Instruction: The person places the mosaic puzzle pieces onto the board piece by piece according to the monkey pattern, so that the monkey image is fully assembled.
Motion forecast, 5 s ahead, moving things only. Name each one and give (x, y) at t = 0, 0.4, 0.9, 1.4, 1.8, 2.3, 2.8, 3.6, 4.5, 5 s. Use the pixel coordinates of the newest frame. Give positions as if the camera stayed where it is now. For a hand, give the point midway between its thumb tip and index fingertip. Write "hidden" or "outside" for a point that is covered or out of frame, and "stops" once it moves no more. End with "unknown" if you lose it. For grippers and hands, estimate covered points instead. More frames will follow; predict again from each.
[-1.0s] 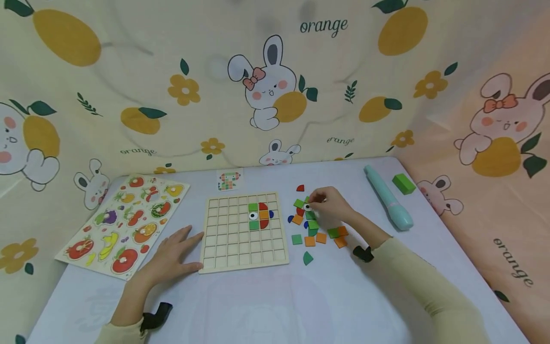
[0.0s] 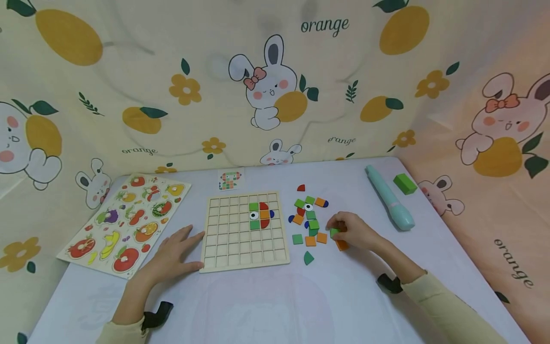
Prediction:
light green square tile: (334, 233) (310, 215) (251, 205) (243, 206) stops
light green square tile: (311, 215) (311, 215) (311, 215) (311, 215) (311, 215) (311, 215) (311, 215) (311, 214) (234, 207) (233, 209)
right hand: (334, 233) (310, 213) (255, 200) (246, 204) (246, 207) (269, 201) (315, 216) (313, 221) (239, 204) (237, 208)

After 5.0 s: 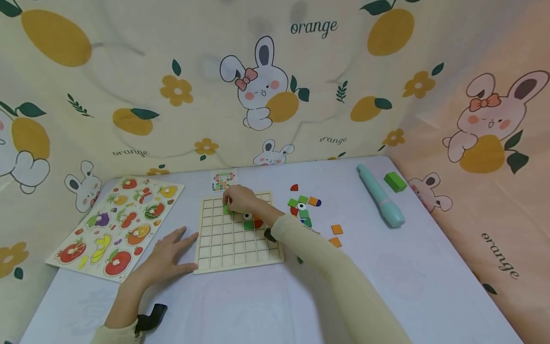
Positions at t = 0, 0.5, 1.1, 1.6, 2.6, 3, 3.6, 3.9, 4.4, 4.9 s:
red quarter-circle tile: (294, 187) (294, 187) (294, 187) (294, 188) (293, 188) (260, 192) (218, 210) stops
right hand: (231, 208) (233, 209) (235, 210) (283, 190) (297, 188) (265, 190) (223, 207) stops

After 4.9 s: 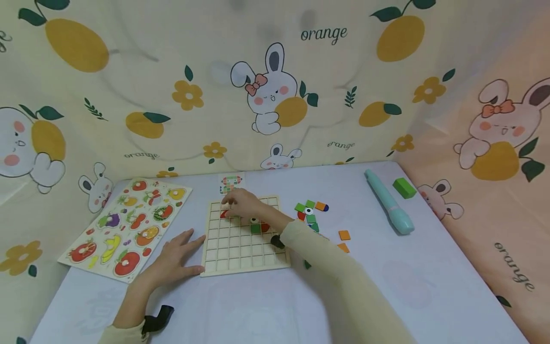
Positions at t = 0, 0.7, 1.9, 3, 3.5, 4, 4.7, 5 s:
orange square tile: (310, 245) (310, 245) (310, 245) (310, 245) (274, 229) (231, 218) (224, 222) (223, 222)
right hand: (231, 210) (306, 217) (305, 220) (314, 247) (276, 230) (234, 217) (228, 220) (227, 221)

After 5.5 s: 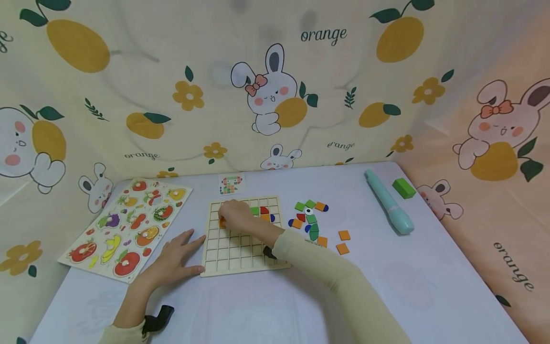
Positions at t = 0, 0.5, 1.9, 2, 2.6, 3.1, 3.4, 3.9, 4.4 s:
blue semicircle tile: (307, 228) (307, 228) (290, 224) (285, 221) (246, 222) (213, 224) stops
right hand: (227, 222) (282, 208) (293, 219) (287, 217) (229, 219) (217, 223) stops

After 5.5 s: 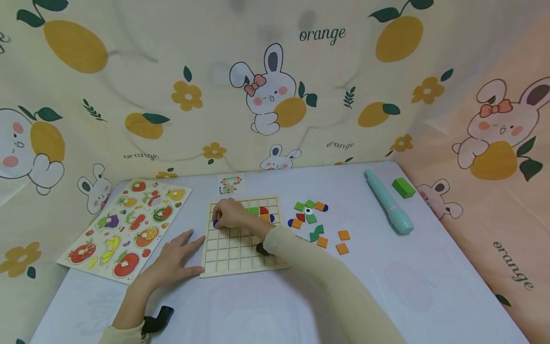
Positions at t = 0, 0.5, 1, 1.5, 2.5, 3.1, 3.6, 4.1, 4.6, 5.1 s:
white round eye tile: (308, 210) (308, 210) (308, 210) (308, 210) (308, 210) (308, 210) (312, 211) (318, 212) stops
right hand: (219, 225) (224, 218) (293, 215) (331, 221) (338, 232) (312, 212) (313, 214) (320, 217) stops

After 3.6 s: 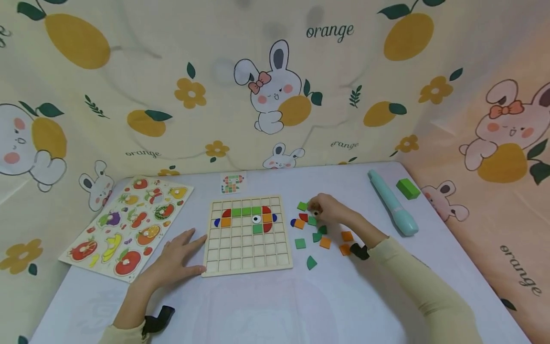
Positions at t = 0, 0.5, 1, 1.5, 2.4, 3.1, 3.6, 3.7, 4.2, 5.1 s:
white round eye tile: (315, 211) (321, 213) (324, 215) (324, 214) (320, 209) (244, 212) (233, 219) stops
right hand: (317, 215) (323, 217) (328, 219) (327, 217) (323, 211) (249, 213) (237, 221) (237, 222) (239, 223) (222, 231)

